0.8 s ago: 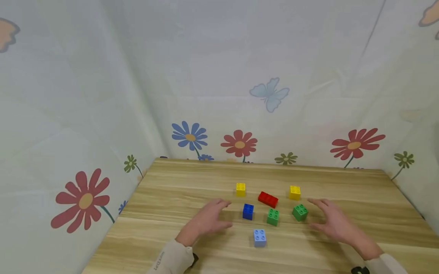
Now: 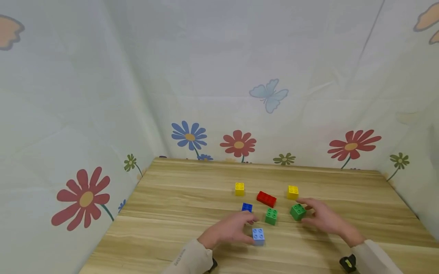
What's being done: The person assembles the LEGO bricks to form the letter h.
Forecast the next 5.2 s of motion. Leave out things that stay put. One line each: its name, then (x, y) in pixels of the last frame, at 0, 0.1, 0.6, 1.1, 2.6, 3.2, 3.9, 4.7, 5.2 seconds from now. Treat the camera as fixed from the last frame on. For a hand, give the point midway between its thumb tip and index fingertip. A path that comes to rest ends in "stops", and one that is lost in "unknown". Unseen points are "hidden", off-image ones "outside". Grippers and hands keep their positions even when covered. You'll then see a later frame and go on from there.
green square brick: (298, 212) (298, 212) (298, 212) (299, 213) (287, 216) (279, 222) (272, 226) (264, 229) (262, 228)
right hand: (292, 208) (291, 208) (289, 208) (288, 210) (276, 213) (269, 218) (263, 223) (255, 226) (252, 225)

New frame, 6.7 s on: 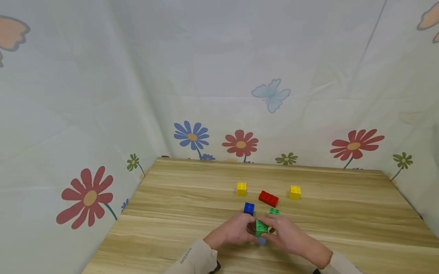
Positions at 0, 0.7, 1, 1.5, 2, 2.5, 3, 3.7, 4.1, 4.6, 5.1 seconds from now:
light blue square brick: (261, 241) (262, 241) (262, 241) (262, 241) (262, 241) (262, 242) (255, 239) (225, 220) (213, 211) (208, 206) (207, 206)
green square brick: (261, 228) (262, 229) (262, 229) (262, 229) (262, 229) (263, 229) (254, 226) (223, 208) (212, 200) (207, 196) (206, 195)
left hand: (254, 232) (254, 232) (254, 232) (254, 233) (254, 232) (256, 234) (247, 231) (220, 212) (208, 205) (203, 198) (205, 192)
right hand: (252, 224) (253, 224) (253, 224) (253, 225) (253, 225) (254, 225) (260, 224) (271, 217) (278, 211) (286, 205) (290, 201)

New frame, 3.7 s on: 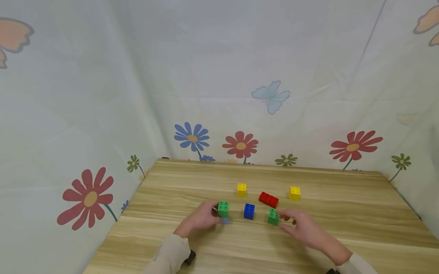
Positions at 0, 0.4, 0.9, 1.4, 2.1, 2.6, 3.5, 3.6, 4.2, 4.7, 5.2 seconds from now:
light blue square brick: (225, 221) (214, 212) (208, 207) stops
green square brick: (223, 209) (212, 201) (207, 196) stops
left hand: (220, 213) (208, 206) (203, 199) (206, 193) (227, 193) (243, 207) (247, 207) (247, 207) (246, 208) (245, 211) (242, 212)
right hand: (271, 218) (278, 212) (286, 206) (291, 202) (291, 193) (289, 189) (288, 189) stops

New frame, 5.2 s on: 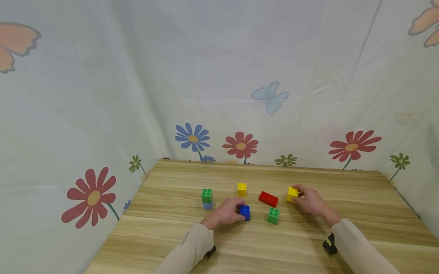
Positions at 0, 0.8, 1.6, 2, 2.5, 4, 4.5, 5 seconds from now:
yellow square brick: (292, 194) (283, 192) (264, 197) (256, 201) (249, 203) (245, 205) stops
right hand: (285, 191) (276, 190) (258, 195) (249, 199) (244, 201) (239, 203) stops

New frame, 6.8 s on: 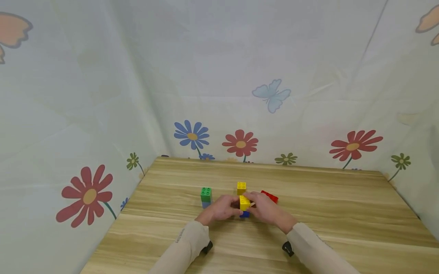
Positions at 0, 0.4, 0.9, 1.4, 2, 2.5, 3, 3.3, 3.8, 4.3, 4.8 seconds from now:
left hand: (240, 207) (239, 207) (239, 207) (239, 207) (234, 200) (225, 191) (213, 188) (209, 190) (207, 192) stops
right hand: (240, 201) (238, 201) (239, 200) (239, 201) (244, 197) (253, 191) (266, 189) (270, 192) (270, 195) (267, 196) (263, 196)

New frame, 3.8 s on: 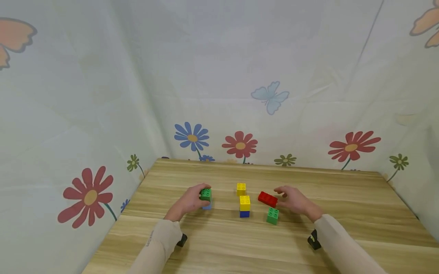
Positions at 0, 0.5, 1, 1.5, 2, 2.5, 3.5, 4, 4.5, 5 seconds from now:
light blue square brick: (207, 207) (207, 207) (208, 207) (208, 209) (215, 214) (222, 220) (237, 230) (241, 233) stops
green square brick: (206, 195) (206, 195) (206, 195) (207, 197) (213, 202) (220, 207) (235, 216) (240, 219) stops
long red brick: (268, 199) (267, 198) (268, 198) (269, 198) (275, 198) (279, 197) (281, 201) (277, 207) (269, 211) (260, 215)
left hand: (207, 193) (207, 194) (207, 194) (207, 198) (213, 203) (220, 208) (235, 216) (240, 220) stops
right hand: (269, 196) (267, 197) (262, 197) (265, 198) (271, 197) (276, 196) (276, 201) (272, 206) (264, 211) (255, 215)

